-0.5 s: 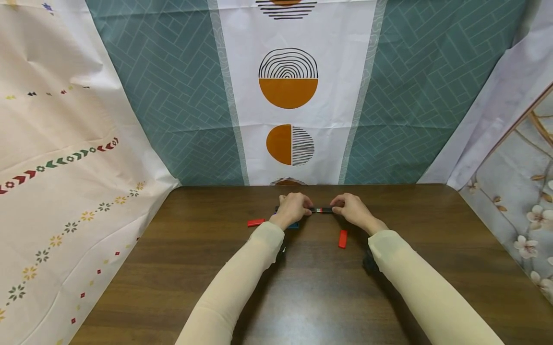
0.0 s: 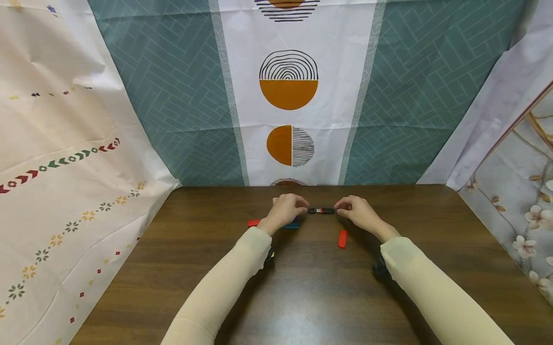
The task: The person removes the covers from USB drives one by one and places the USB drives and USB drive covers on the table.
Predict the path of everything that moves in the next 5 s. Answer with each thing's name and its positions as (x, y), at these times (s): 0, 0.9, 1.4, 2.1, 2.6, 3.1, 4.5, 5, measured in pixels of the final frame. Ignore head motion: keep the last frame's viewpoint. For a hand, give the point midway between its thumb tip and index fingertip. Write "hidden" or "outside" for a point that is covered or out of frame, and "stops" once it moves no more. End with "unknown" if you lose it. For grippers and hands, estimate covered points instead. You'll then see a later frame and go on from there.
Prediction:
red USB drive: (342, 241) (342, 241) (342, 241) (338, 241) (337, 238) (330, 232) (308, 233) (306, 233)
red USB drive cap: (343, 232) (343, 232) (343, 232) (347, 240) (345, 239) (340, 233) (318, 234) (316, 232)
left hand: (306, 208) (311, 226) (315, 233) (315, 236) (316, 236) (314, 230) (303, 232) (303, 235)
right hand: (335, 211) (339, 226) (340, 236) (340, 242) (340, 241) (333, 236) (311, 237) (309, 236)

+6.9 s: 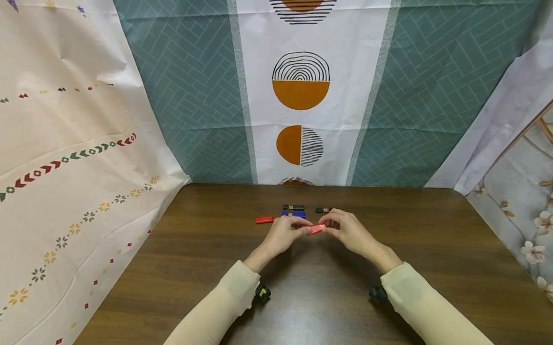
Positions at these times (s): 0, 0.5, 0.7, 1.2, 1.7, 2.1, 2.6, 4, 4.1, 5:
red USB drive: (315, 230) (314, 231) (313, 228) (313, 227) (314, 227) (314, 229) (316, 231) (316, 227) (316, 227) (323, 220)
red USB drive cap: (323, 226) (321, 224) (319, 220) (317, 218) (317, 217) (316, 218) (316, 221) (311, 218) stops

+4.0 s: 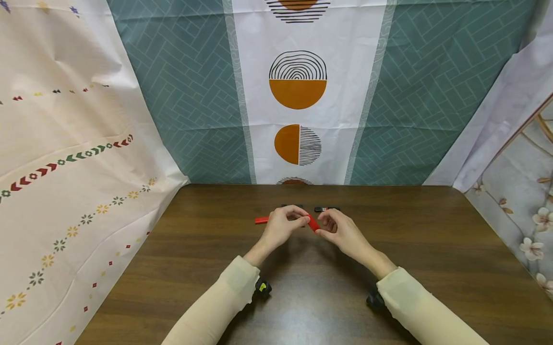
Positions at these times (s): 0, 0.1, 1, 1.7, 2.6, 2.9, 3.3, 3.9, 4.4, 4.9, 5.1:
red USB drive: (314, 226) (314, 226) (321, 220) (321, 221) (334, 211) (336, 211) (335, 213) (333, 216) stops
left hand: (307, 218) (307, 218) (308, 219) (310, 221) (310, 213) (314, 213) (317, 214) stops
right hand: (316, 228) (315, 227) (317, 222) (318, 223) (333, 214) (334, 214) (334, 215) stops

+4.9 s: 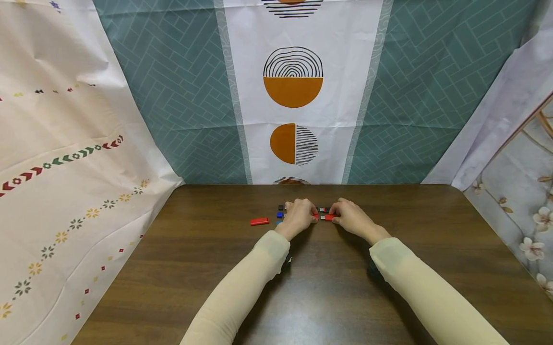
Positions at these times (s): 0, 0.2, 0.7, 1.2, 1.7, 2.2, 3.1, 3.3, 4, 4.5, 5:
left hand: (316, 218) (317, 217) (310, 215) (287, 216) (274, 216) (259, 215) (251, 219) (252, 220) (253, 222) (253, 223) (258, 220)
right hand: (329, 218) (328, 218) (325, 221) (317, 222) (312, 224) (305, 226) (299, 229) stops

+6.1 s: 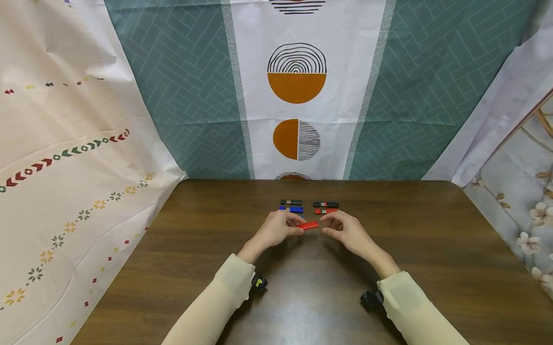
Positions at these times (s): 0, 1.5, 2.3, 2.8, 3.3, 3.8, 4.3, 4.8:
red USB drive: (311, 225) (317, 226) (319, 226) (320, 224) (319, 225) (320, 224) (335, 215) (333, 215)
red USB drive cap: (302, 227) (308, 226) (309, 225) (309, 223) (310, 224) (310, 223) (298, 214) (304, 218)
right hand: (319, 226) (317, 229) (318, 229) (319, 227) (319, 227) (319, 226) (333, 219) (334, 217)

